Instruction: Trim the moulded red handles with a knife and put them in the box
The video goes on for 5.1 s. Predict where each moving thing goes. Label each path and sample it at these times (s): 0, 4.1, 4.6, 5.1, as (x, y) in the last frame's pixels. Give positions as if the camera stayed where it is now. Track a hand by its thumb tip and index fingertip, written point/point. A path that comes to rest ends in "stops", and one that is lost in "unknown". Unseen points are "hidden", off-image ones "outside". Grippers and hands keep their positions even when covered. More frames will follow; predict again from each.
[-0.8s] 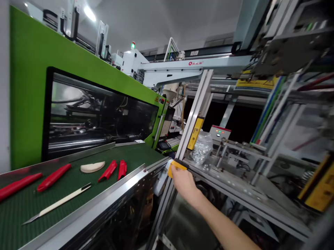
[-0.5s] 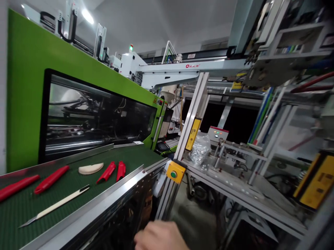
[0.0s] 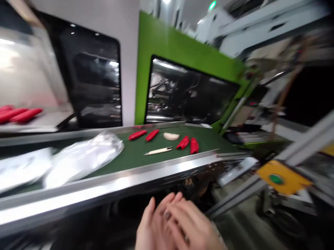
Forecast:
cream-handled trimming knife: (159, 151) (148, 155) (138, 222) (132, 228)
red moulded handle: (183, 143) hidden outside outside
right hand: (177, 223)/(164, 211) (150, 160)/(148, 162) (134, 229)/(119, 226) (136, 234)/(115, 232)

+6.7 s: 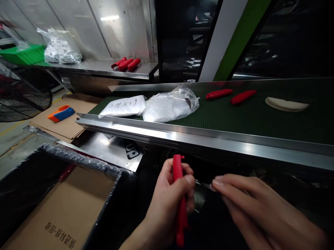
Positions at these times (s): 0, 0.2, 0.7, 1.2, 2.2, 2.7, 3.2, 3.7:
cream-handled trimming knife: (215, 188) (228, 184) (230, 183) (230, 191) (237, 191) (253, 187) (270, 184) (288, 180)
red moulded handle: (180, 199) (187, 205) (190, 204) (192, 207) (196, 225) (199, 228) (190, 188) (201, 152)
left hand: (192, 173)/(188, 172) (208, 196)/(197, 189) (215, 210)/(200, 201) (205, 211)/(210, 206) (200, 198)/(218, 195) (203, 206)/(215, 212) (185, 157)/(198, 154) (208, 128)/(209, 122)
right hand: (235, 201)/(215, 186) (234, 196)/(211, 179) (235, 193)/(214, 177) (235, 206)/(213, 192) (234, 207)/(216, 191) (269, 190)/(270, 176) unknown

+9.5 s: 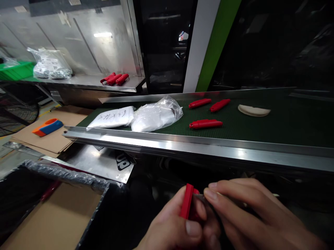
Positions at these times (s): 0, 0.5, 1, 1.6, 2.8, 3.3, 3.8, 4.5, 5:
cream-handled trimming knife: (210, 199) (218, 195) (226, 192) (230, 194) (235, 135) (247, 141) stops
red moulded handle: (187, 208) (188, 212) (197, 220) (198, 214) hidden hidden (133, 179) (159, 194) (168, 200)
small clear plastic bag: hidden hidden hidden hidden hidden (155, 121) (152, 137) (159, 217) (169, 186)
left hand: (197, 228)/(202, 220) (202, 236)/(205, 224) (211, 244)/(215, 231) (200, 213)/(212, 217) unknown

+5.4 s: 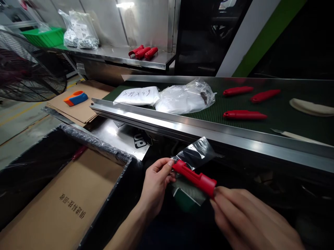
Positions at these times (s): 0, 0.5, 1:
red moulded handle: (195, 178) (187, 182) (191, 175)
small clear plastic bag: (194, 155) (180, 164) (182, 155)
left hand: (173, 161)/(176, 163) (174, 166)/(176, 166) (176, 178)/(180, 175)
right hand: (223, 206)/(212, 199) (211, 213)/(197, 201) (204, 193)/(199, 192)

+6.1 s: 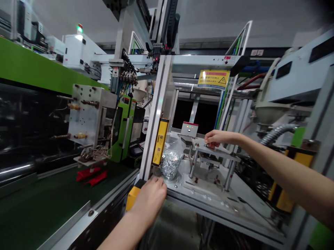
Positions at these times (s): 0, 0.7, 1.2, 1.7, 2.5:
left hand: (158, 193)/(164, 193) (161, 187)/(166, 190) (167, 177)/(168, 175) (176, 170)/(171, 172) (172, 177)/(169, 178)
right hand: (203, 143)/(207, 146) (204, 145)/(208, 147) (200, 140)/(210, 143) (179, 177)/(173, 176) (178, 184)/(172, 181)

